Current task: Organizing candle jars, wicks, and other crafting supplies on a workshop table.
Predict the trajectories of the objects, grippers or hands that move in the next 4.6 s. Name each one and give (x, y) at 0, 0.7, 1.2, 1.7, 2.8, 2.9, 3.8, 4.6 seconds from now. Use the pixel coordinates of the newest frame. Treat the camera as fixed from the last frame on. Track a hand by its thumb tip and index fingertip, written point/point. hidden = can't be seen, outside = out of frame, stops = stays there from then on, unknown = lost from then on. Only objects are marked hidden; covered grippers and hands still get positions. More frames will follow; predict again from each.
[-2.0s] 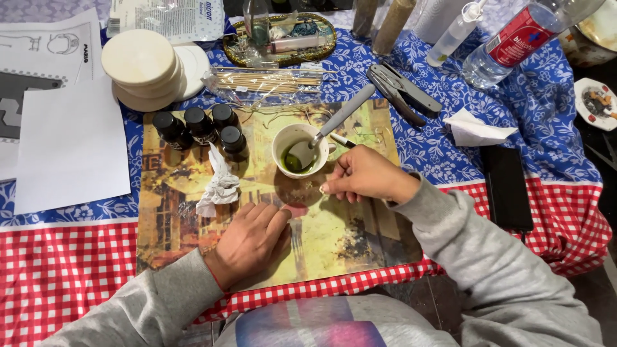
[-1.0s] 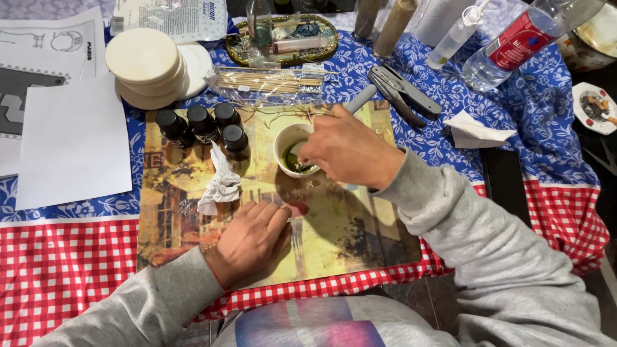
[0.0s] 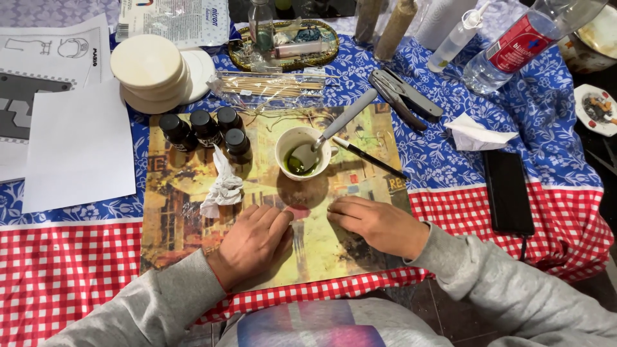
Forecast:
right hand: (353, 224)/(328, 212) (320, 168)/(307, 163) (308, 167)/(295, 161) (360, 203)/(366, 203) (345, 208)/(357, 208) (343, 212)/(355, 213) (338, 214)/(346, 216) (335, 171)/(339, 169)

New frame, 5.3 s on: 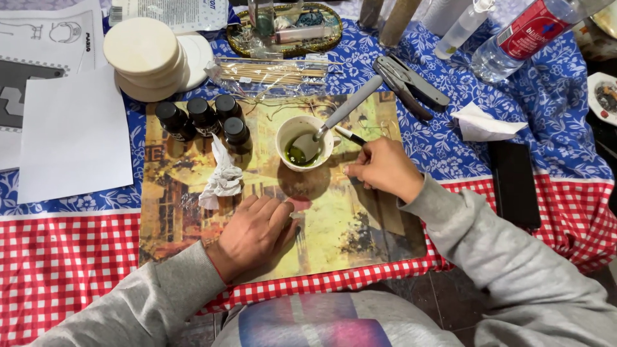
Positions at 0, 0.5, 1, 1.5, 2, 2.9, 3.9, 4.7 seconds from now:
left hand: (297, 224)/(290, 212) (296, 228)/(286, 221) (298, 227)/(280, 230) stops
right hand: (347, 169)/(361, 173) (315, 186)/(327, 187) (326, 187)/(339, 190) (315, 195)/(327, 197) (310, 190)/(320, 194) (368, 201)/(382, 203) (323, 200)/(336, 203) (340, 158)/(342, 154)

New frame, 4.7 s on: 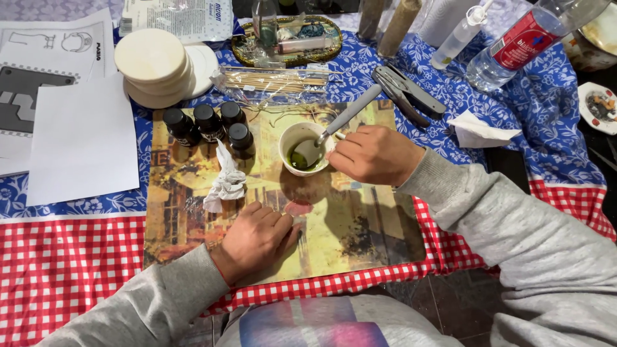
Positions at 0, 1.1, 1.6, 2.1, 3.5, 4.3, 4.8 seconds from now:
crumpled white paper towel: (226, 182) (226, 182) (226, 182) (226, 182) (366, 217) (291, 196) (350, 190)
left hand: (299, 230)/(282, 231) (299, 232)/(284, 232) (295, 226)/(283, 222) (292, 227)/(280, 225) (297, 235)/(292, 212) (279, 240)/(246, 188) (283, 244)/(248, 188)
right hand: (341, 160)/(343, 156) (333, 158)/(349, 149) (329, 158)/(347, 157) (342, 157)/(356, 154) (368, 213)/(370, 212) (307, 212)/(290, 199) (358, 202)/(345, 189)

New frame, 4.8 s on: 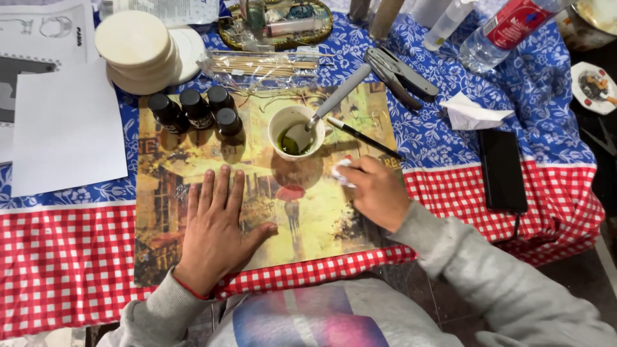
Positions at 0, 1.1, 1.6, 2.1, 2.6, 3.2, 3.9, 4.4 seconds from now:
crumpled white paper towel: (342, 173) (340, 198) (323, 198) (320, 177) (333, 161) (358, 210) (281, 216) (368, 192)
right hand: (350, 184)/(337, 171) (345, 205)/(334, 203) (330, 208)/(318, 202) (337, 188)/(319, 174) (341, 166)/(338, 156) (365, 215)/(354, 209) (294, 217)/(282, 213) (373, 204)/(365, 204)

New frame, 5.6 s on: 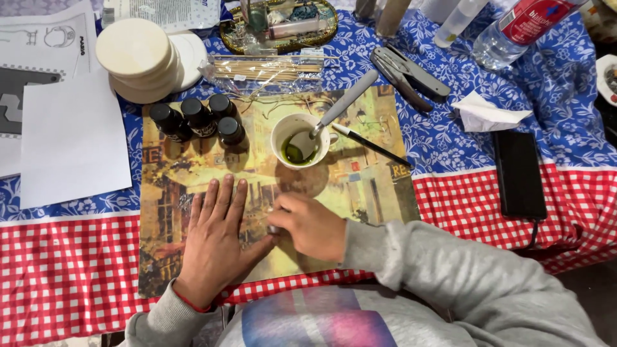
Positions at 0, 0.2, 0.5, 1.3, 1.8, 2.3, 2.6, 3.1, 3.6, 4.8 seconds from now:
crumpled white paper towel: (274, 224) (315, 221) (371, 196) (354, 183) (343, 216) (323, 227) (321, 177) (340, 245) (330, 227) (331, 234)
left hand: (275, 237)/(240, 179) (276, 237)/(240, 180) (276, 237)/(240, 179) (275, 237)/(240, 180) (275, 237)/(240, 180) (274, 237)/(239, 180) (276, 237)/(240, 180) (276, 237)/(240, 180) (315, 245)/(308, 206) (329, 253)/(325, 211)
right hand: (287, 226)/(275, 219) (318, 233)/(316, 227) (377, 199)/(368, 193) (351, 198)/(351, 194) (348, 224)/(339, 221) (336, 225)/(323, 223) (333, 183)/(325, 178) (344, 237)/(334, 236) (337, 222)/(326, 205) (333, 229)/(327, 234)

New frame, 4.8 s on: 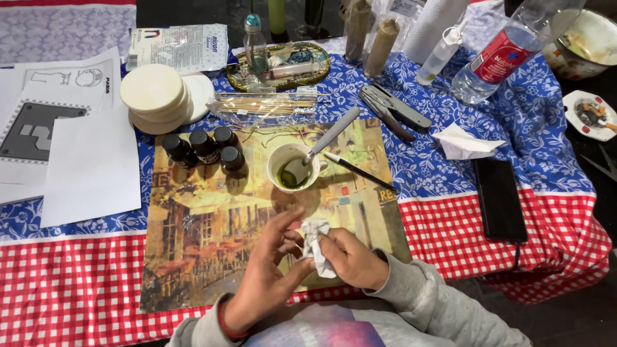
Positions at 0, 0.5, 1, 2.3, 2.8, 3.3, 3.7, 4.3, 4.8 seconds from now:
crumpled white paper towel: (317, 245) (319, 248) (267, 251) (259, 240) (263, 243) (261, 238) (293, 226) (291, 182) (298, 192)
left hand: (313, 260)/(309, 220) (304, 250)/(312, 235) (251, 241)/(258, 229) (253, 232)/(247, 216) (259, 240)/(252, 220) (258, 244)/(246, 224) (284, 228)/(281, 218) (283, 231)/(277, 211) (282, 233)/(277, 214)
right hand: (322, 242)/(317, 248) (320, 255)/(304, 238) (323, 162)/(314, 170) unknown

